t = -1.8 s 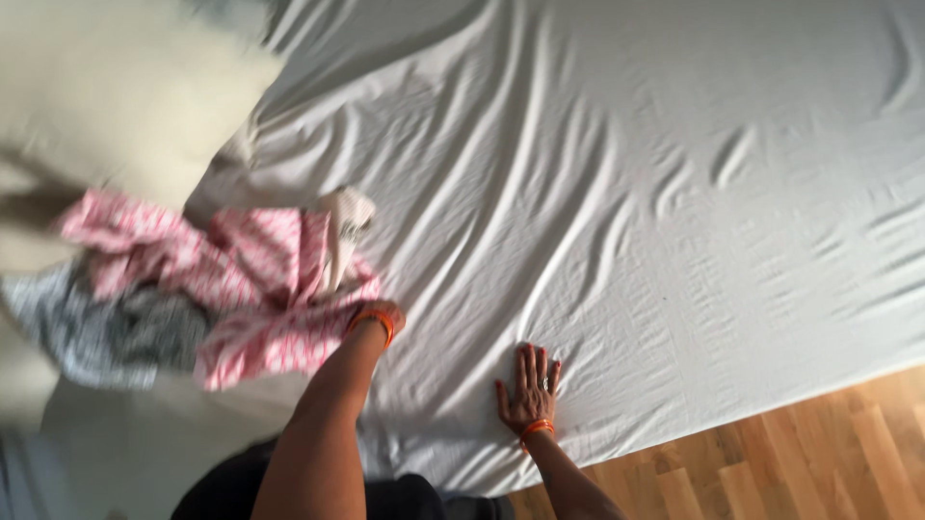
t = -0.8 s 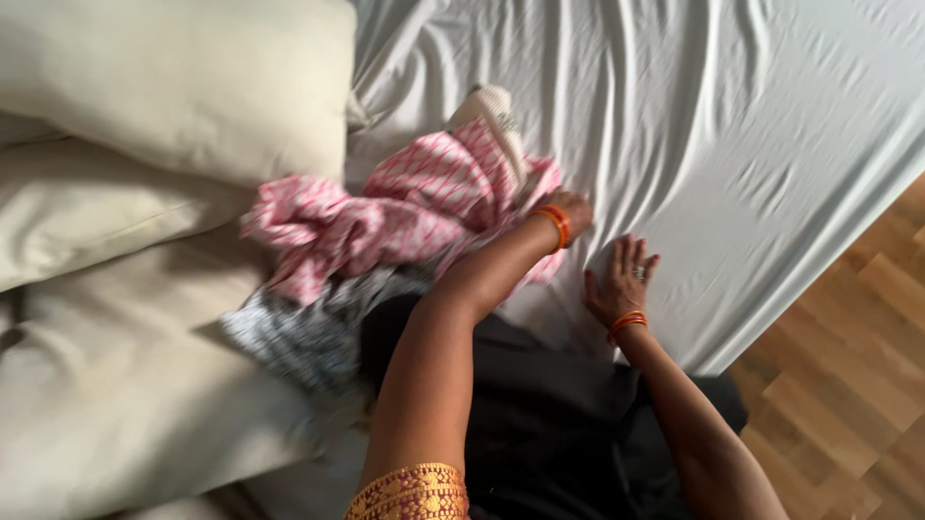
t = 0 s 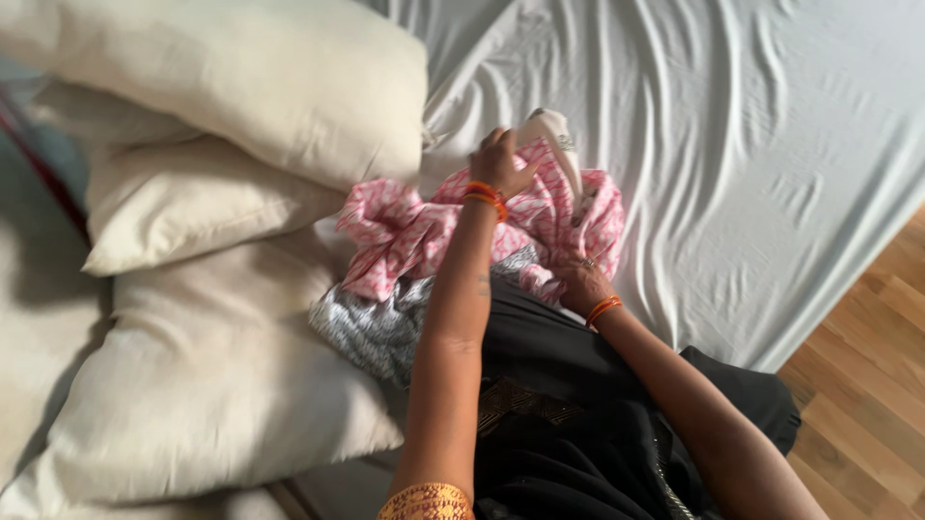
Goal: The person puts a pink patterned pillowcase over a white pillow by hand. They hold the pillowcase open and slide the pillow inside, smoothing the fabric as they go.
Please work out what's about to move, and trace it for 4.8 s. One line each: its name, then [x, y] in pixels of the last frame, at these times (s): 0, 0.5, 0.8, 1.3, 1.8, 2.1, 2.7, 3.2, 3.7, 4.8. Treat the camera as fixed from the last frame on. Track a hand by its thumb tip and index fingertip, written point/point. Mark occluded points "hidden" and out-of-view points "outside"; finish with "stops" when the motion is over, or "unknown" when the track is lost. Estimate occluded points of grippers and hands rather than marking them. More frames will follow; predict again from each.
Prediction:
pink patterned pillowcase: [556, 217] [531, 240] [544, 251] [595, 288] [615, 340] [583, 324] [664, 323] [614, 315] [627, 311] [659, 331]
cream cloth with green floral print: [554, 144] [554, 144] [554, 144] [554, 144] [554, 144] [549, 224] [491, 242] stops
left hand: [535, 167]/[515, 136] [493, 226]/[477, 201] [500, 201]/[497, 194] [590, 258]/[589, 246] [598, 275]/[601, 220] [550, 221]/[549, 220] [573, 209]/[544, 172] [587, 214]/[611, 230] [603, 274]/[618, 263] [597, 257]/[595, 198]
right hand: [565, 288]/[546, 269] [540, 317]/[531, 298] [543, 326]/[534, 305] [637, 333]/[641, 307] [611, 347]/[611, 324] [586, 347]/[578, 332] [675, 359]/[672, 342] [588, 384]/[602, 373] [620, 348]/[636, 323] [724, 341]/[733, 333]

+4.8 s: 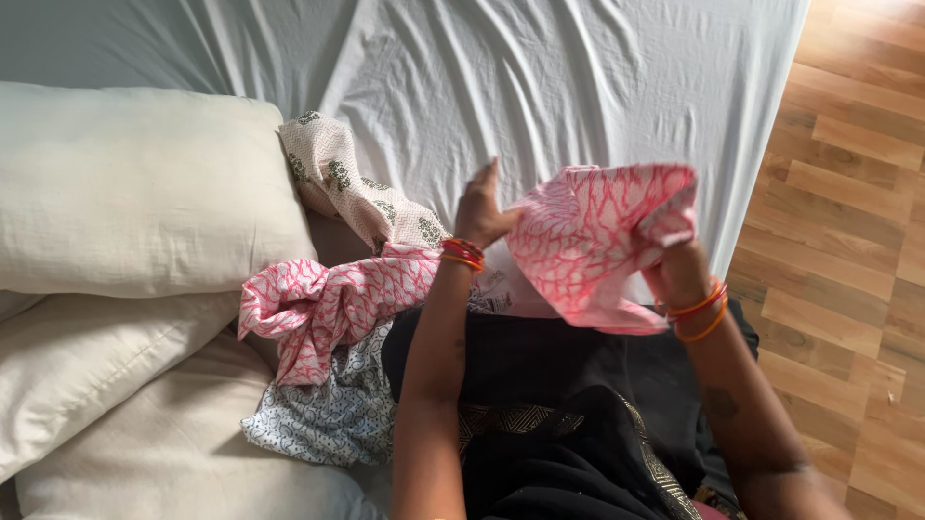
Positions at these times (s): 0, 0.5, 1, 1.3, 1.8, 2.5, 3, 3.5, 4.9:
pink patterned pillowcase: [600, 238] [723, 223] [686, 114] [587, 174] [574, 205] [581, 216] [555, 213] outside [599, 137]
left hand: [521, 208]/[493, 157] [567, 210]/[582, 200] [408, 160]/[408, 148] [329, 175]/[358, 175] [435, 178]/[415, 176] [515, 315]/[505, 274] [430, 241]/[448, 241] [411, 95]/[407, 71] [425, 200]/[415, 186]
right hand: [658, 222]/[660, 211] [883, 28]/[856, 55] outside [878, 111]/[863, 120] [738, 214]/[734, 210] [788, 173]/[746, 175] [691, 189]/[669, 207] outside [624, 267]/[635, 261]

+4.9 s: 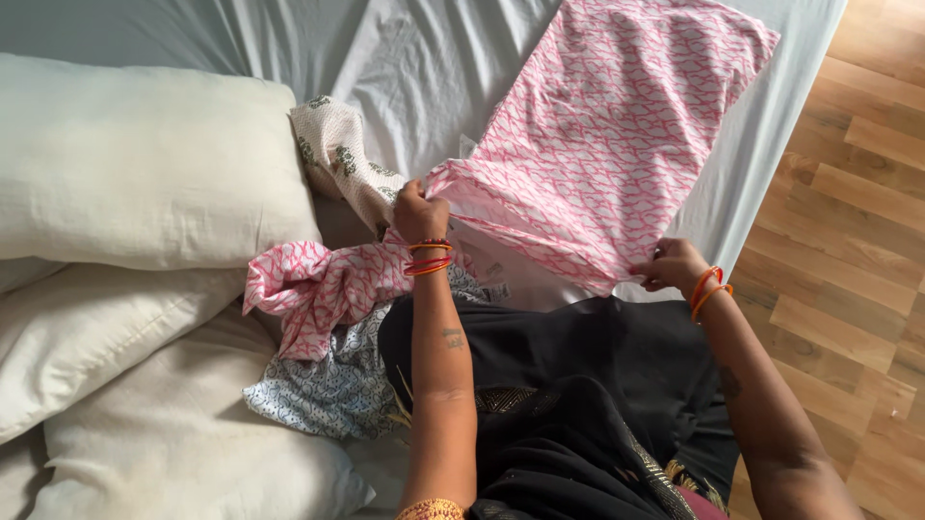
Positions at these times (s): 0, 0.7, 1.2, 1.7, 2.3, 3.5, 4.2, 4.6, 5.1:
pink patterned pillowcase: [607, 137] [594, 143] [590, 149] [592, 149] [594, 141] [595, 142] [597, 152] [585, 141] [570, 142]
left hand: [433, 197]/[424, 182] [457, 211]/[446, 187] [431, 196]/[430, 198] [443, 195]/[437, 183] [433, 190]/[432, 184] [455, 195]/[451, 188] [427, 194]/[416, 193] [512, 239]/[516, 226] [489, 181]/[482, 178]
right hand: [631, 268]/[643, 262] [580, 278]/[585, 277] [608, 279]/[612, 277] [631, 247]/[637, 239] [576, 280]/[585, 272] [623, 287]/[623, 243] [592, 312]/[585, 302] [592, 287]/[599, 253] [584, 275]/[589, 253]

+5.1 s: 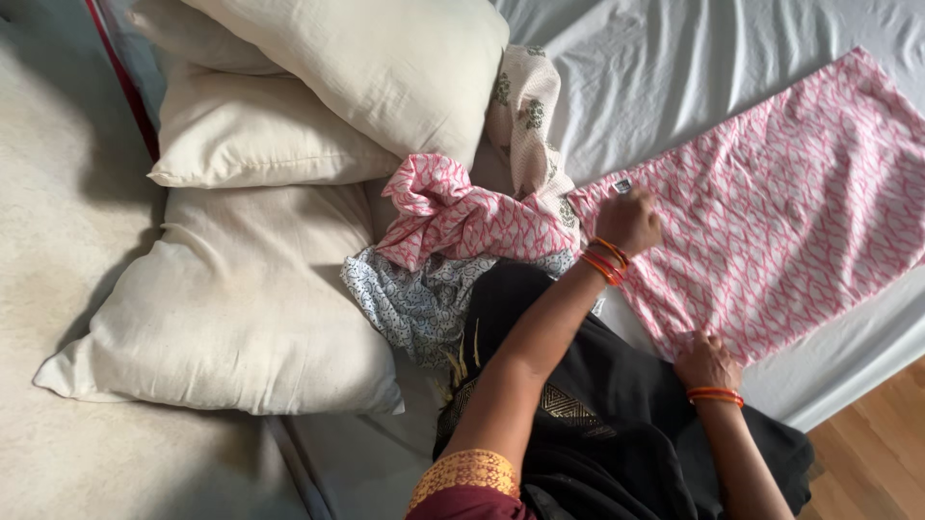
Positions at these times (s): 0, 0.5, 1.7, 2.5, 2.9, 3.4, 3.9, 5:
pink patterned pillowcase: [759, 217] [755, 220] [844, 223] [844, 223] [844, 223] [844, 223] [786, 221] [794, 218]
white pillow: [383, 58] [383, 58] [538, 279] [507, 253] [477, 313] [465, 325] [453, 332] [438, 345]
left hand: [653, 212]/[646, 206] [459, 203]/[442, 201] [600, 506]/[643, 482] [613, 218]/[589, 202] [581, 246]/[560, 224] [603, 210]/[594, 200] [652, 263]/[633, 252] [632, 225]/[607, 208]
right hand: [682, 346]/[696, 330] [681, 350]/[695, 335] [742, 322]/[710, 303] [663, 378]/[693, 344] [669, 367]/[658, 341] [676, 341]/[660, 310] [673, 340]/[685, 327] [711, 314]/[709, 317]

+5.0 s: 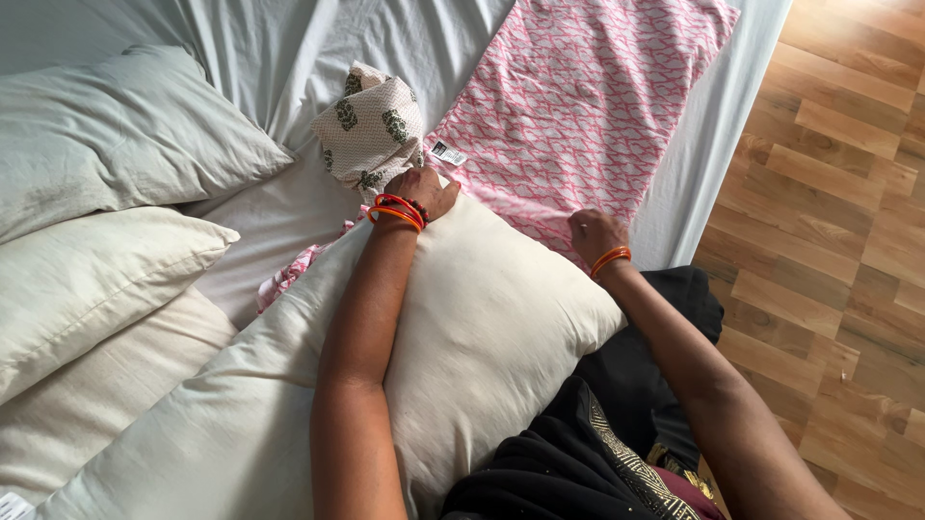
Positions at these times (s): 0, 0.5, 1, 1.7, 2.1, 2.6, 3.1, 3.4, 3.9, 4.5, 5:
white pillow: [361, 383] [337, 383] [353, 372] [363, 365] [363, 366] [374, 353] [378, 349] stops
left hand: [456, 186]/[431, 179] [541, 215]/[543, 209] [513, 191]/[504, 156] [463, 164]/[445, 145] [459, 158]/[449, 145] [438, 152]/[421, 137] [425, 151]/[422, 145] [422, 149]/[420, 140] [418, 149]/[416, 140] [418, 150]/[415, 146] [434, 156]/[426, 151]
right hand: [571, 223]/[572, 226] [596, 188]/[594, 192] [603, 195]/[602, 198] [567, 227]/[580, 219] [570, 237]/[586, 228] [607, 236]/[614, 227] [608, 258]/[617, 256] [622, 241]/[626, 239] [615, 260]/[612, 270] [594, 257]/[602, 276] [612, 246]/[615, 248]

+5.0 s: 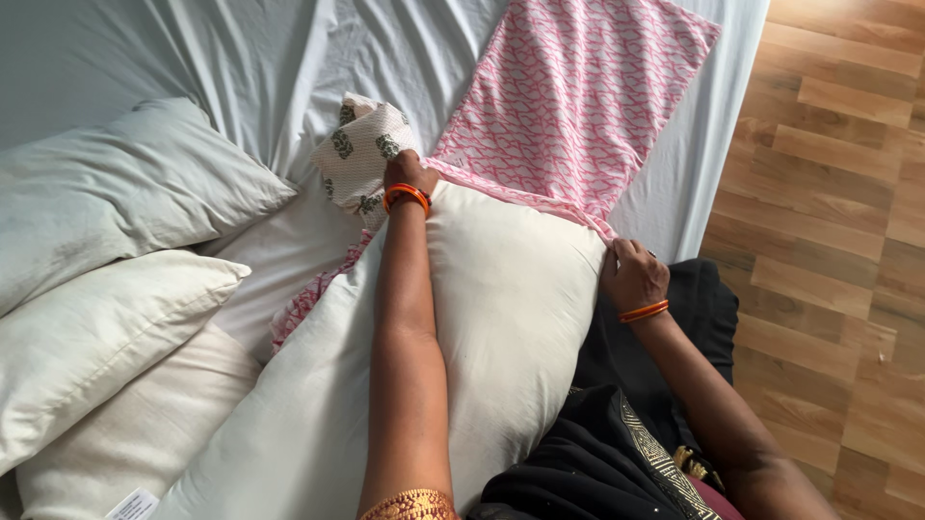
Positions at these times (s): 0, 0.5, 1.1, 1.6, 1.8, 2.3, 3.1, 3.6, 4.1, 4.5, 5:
white pillow: [393, 368] [394, 372] [395, 378] [395, 388] [391, 388] [392, 383] [399, 378] stops
left hand: [426, 172]/[419, 169] [475, 183]/[447, 150] [543, 208]/[530, 155] [436, 160]/[434, 166] [415, 178]/[405, 177] [410, 173]/[412, 174] [410, 177]/[411, 178] [402, 187]/[393, 185] [394, 178]/[396, 177] [402, 192]/[398, 197] [408, 182]/[412, 177]
right hand: [611, 246]/[616, 247] [596, 218]/[604, 217] [568, 215]/[575, 214] [554, 235]/[557, 225] [558, 235]/[562, 221] [599, 247]/[608, 246] [614, 247]/[617, 253] [623, 243]/[619, 242] [632, 244]/[621, 240] [638, 242]/[620, 244] [642, 244]/[630, 259]

